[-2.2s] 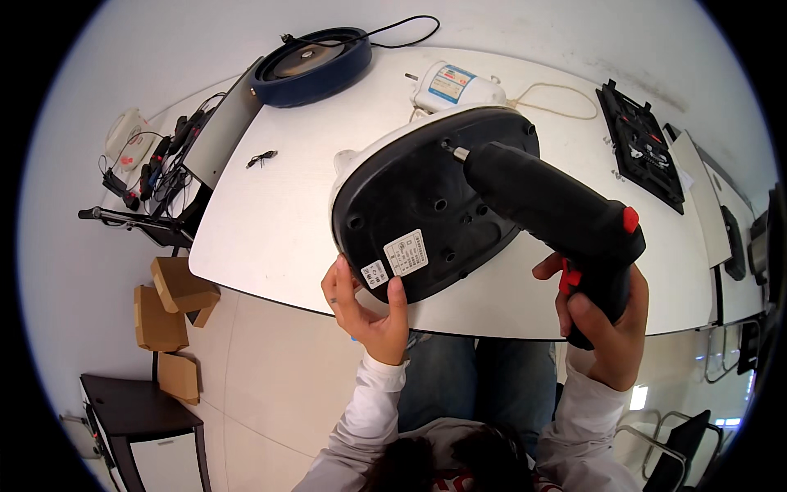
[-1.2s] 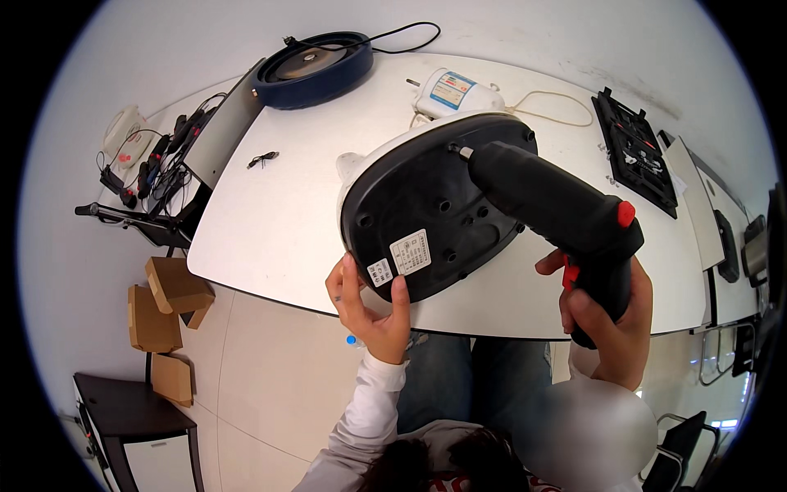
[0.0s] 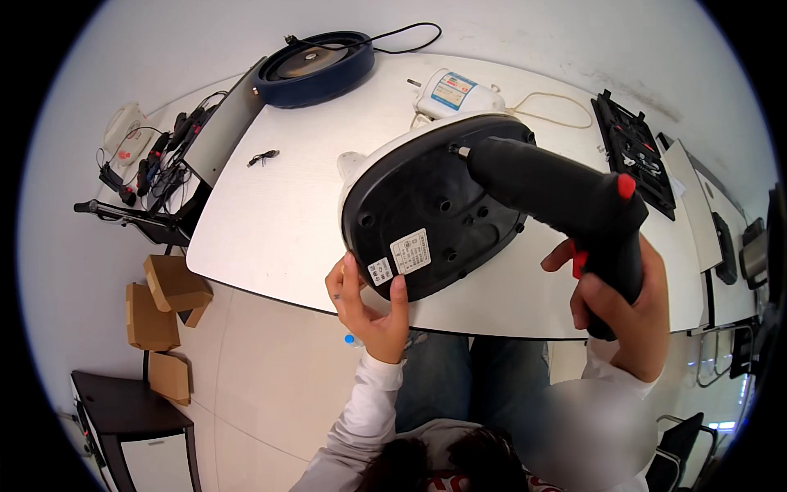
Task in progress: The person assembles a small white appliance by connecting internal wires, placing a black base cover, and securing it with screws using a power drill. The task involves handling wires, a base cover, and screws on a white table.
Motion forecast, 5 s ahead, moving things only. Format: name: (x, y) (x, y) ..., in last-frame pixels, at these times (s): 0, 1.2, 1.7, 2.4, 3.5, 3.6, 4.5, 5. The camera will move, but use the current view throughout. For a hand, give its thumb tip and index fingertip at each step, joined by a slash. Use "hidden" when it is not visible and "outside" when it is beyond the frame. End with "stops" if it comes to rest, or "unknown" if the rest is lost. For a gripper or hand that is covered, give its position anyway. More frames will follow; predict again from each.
black and red power drill: (572, 199) (541, 223) (539, 219) (543, 212) (543, 208) (543, 208) (534, 208) (537, 218)
right hand: (577, 285)/(572, 224) (521, 304)/(538, 248) (517, 303)/(538, 251) (527, 291)/(544, 236) (526, 286)/(541, 237) (526, 286)/(541, 237) (519, 291)/(537, 240) (526, 298)/(537, 252)

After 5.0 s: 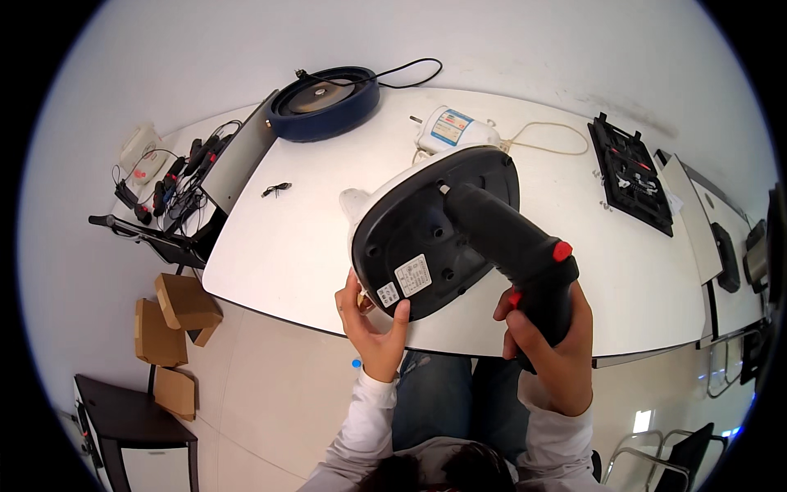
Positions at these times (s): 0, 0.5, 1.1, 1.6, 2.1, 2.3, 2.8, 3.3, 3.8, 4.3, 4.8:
white appliance with black base cover: (432, 231) (419, 224) (415, 225) (427, 226) stops
black and red power drill: (516, 246) (563, 302) (573, 272) (510, 200) (498, 223) (509, 218) (539, 205) (542, 207) (546, 205) (538, 200) (551, 200)
left hand: (406, 300)/(351, 268) (382, 295)/(324, 270) (367, 295)/(314, 274) (374, 295)/(322, 272) (374, 299)/(319, 278) (376, 303)/(316, 281) (373, 306)/(318, 280) (378, 303)/(319, 278) stops
right hand: (506, 318)/(518, 276) (555, 362)/(556, 316) (556, 325)/(550, 282) (504, 251)/(504, 216) (496, 279)/(496, 237) (505, 277)/(503, 233) (523, 266)/(520, 226) (526, 269)/(523, 226) (529, 263)/(526, 219) (528, 258)/(525, 221) (540, 250)/(530, 203)

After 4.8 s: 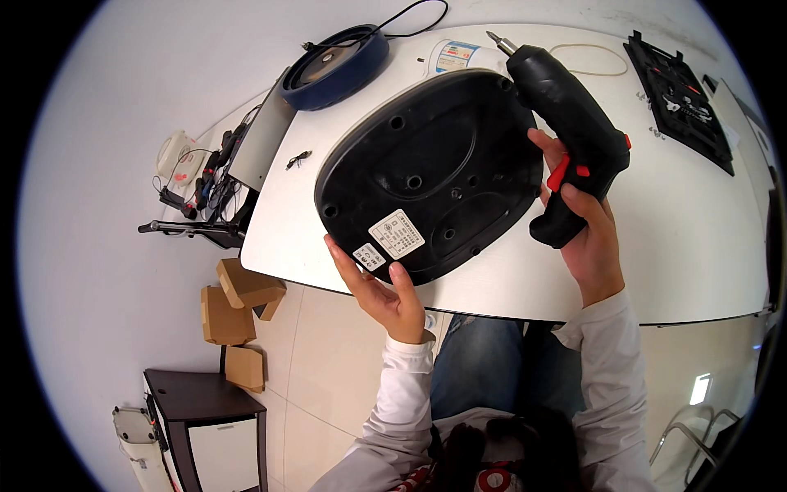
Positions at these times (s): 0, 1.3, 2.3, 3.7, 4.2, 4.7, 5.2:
white appliance with black base cover: (428, 176) (435, 177) (446, 180) (442, 180) (446, 179) (444, 179) (414, 179)
black and red power drill: (575, 121) (517, 184) (549, 131) (552, 139) (549, 131) (544, 130) (524, 144)
right hand: (568, 186)/(554, 129) (521, 261)/(521, 210) (567, 243)/(575, 181) (562, 249)/(569, 189) (565, 243)/(572, 182) (561, 241)/(565, 177) (528, 244)/(538, 180)

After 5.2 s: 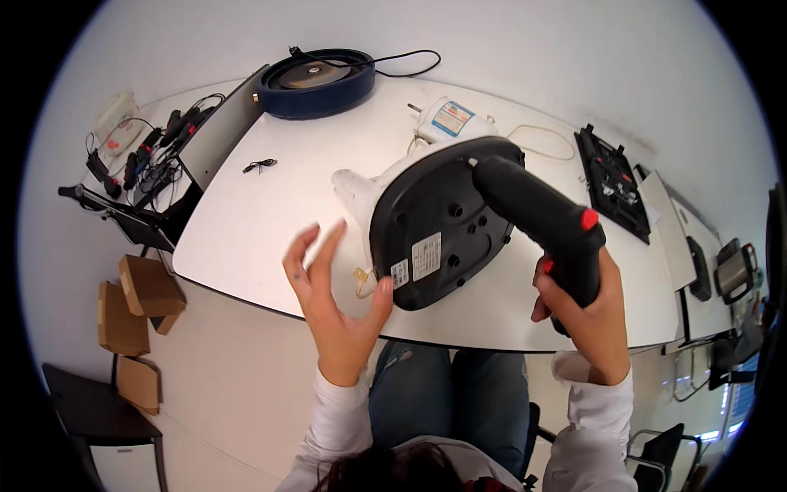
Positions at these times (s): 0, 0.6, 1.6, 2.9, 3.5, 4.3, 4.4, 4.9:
white appliance with black base cover: (440, 220) (460, 219) stops
black and red power drill: (545, 214) (562, 197) (556, 208) (553, 205) (554, 207) (561, 266) (562, 267) (567, 277)
left hand: (380, 282)/(339, 227) (446, 179)/(442, 140) (442, 182)/(442, 142) (443, 183)/(443, 144) (439, 188)/(442, 144) (420, 186)/(426, 147) (418, 187)/(424, 149) (414, 188)/(416, 152)
right hand: (539, 283)/(545, 240) (551, 253)/(553, 218) (541, 265)/(547, 231) (542, 264)/(544, 221) (539, 265)/(542, 229) (533, 320)/(539, 290) (535, 321)/(540, 290) (541, 325)/(544, 291)

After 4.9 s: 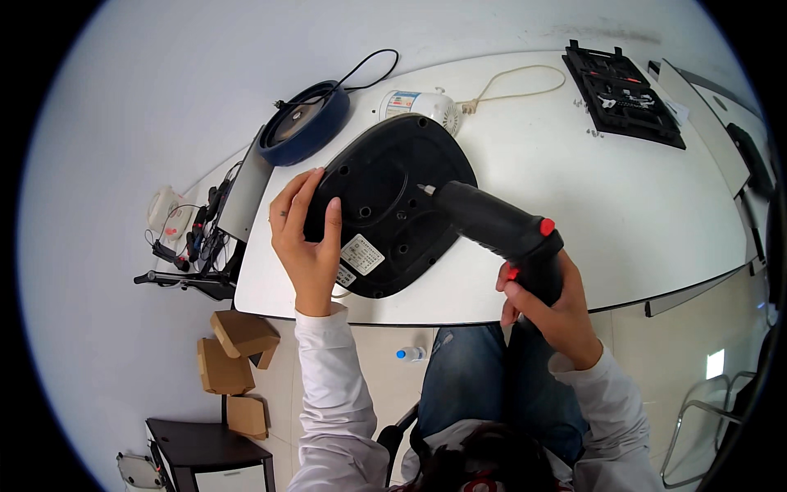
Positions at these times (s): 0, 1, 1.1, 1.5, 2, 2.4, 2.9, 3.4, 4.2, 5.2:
white appliance with black base cover: (389, 207) (397, 208) (395, 210) (395, 210) (394, 205) (383, 205) (387, 202) (386, 204) (366, 217) (359, 235)
black and red power drill: (504, 229) (558, 218) (562, 213) (551, 209) (544, 191) stops
small metal screw: hidden hidden hidden hidden hidden hidden hidden (558, 96) (405, 124) (364, 144)
left hand: (336, 199)/(321, 172) (328, 203)/(335, 167) (325, 205)/(337, 167) (331, 208)/(340, 168) (336, 205)/(324, 162) (339, 207)/(297, 162) (336, 212)/(318, 178) (332, 222)/(306, 192) (336, 205)/(307, 181) (353, 169)/(338, 131)
right hand: (505, 289)/(507, 250) (577, 256)/(578, 216) (585, 251)/(583, 214) (564, 244)/(573, 205) (590, 122)/(587, 109) (596, 109)/(594, 107) (592, 108)/(592, 105) (563, 99)/(563, 94) (422, 131)/(424, 124) (380, 146)/(378, 135)

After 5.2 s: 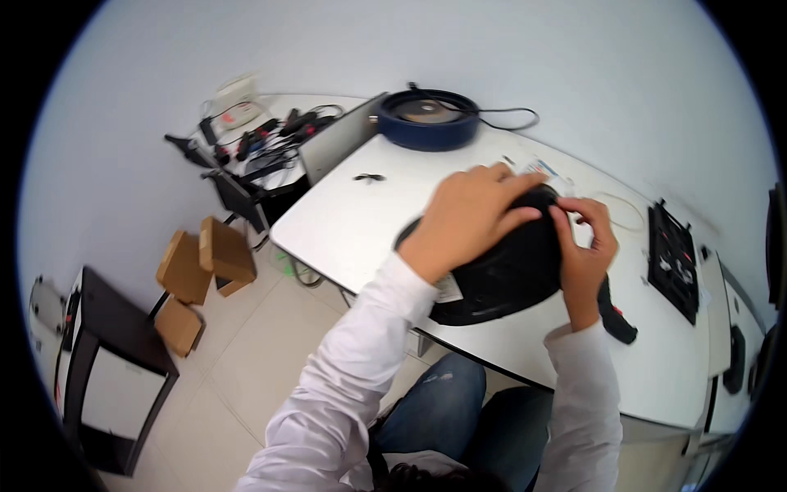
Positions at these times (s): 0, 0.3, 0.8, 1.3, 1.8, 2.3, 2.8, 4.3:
black and red power drill: (612, 316) (612, 316) (612, 316) (612, 316) (605, 304) (611, 305) (624, 292) (630, 248)
left hand: (531, 213)/(536, 176) (524, 211)/(531, 175) (524, 212)/(530, 177) (524, 209)/(530, 175) (524, 206)/(530, 175) (530, 207)/(538, 175) (537, 210)/(546, 180) (544, 212)/(552, 186)
right hand: (553, 209)/(560, 202) (547, 212)/(551, 203) (545, 206)/(550, 197) (579, 214)/(581, 195) (617, 324)/(622, 283) (605, 340)/(614, 314) (603, 350)/(616, 309) (634, 287)/(629, 280)

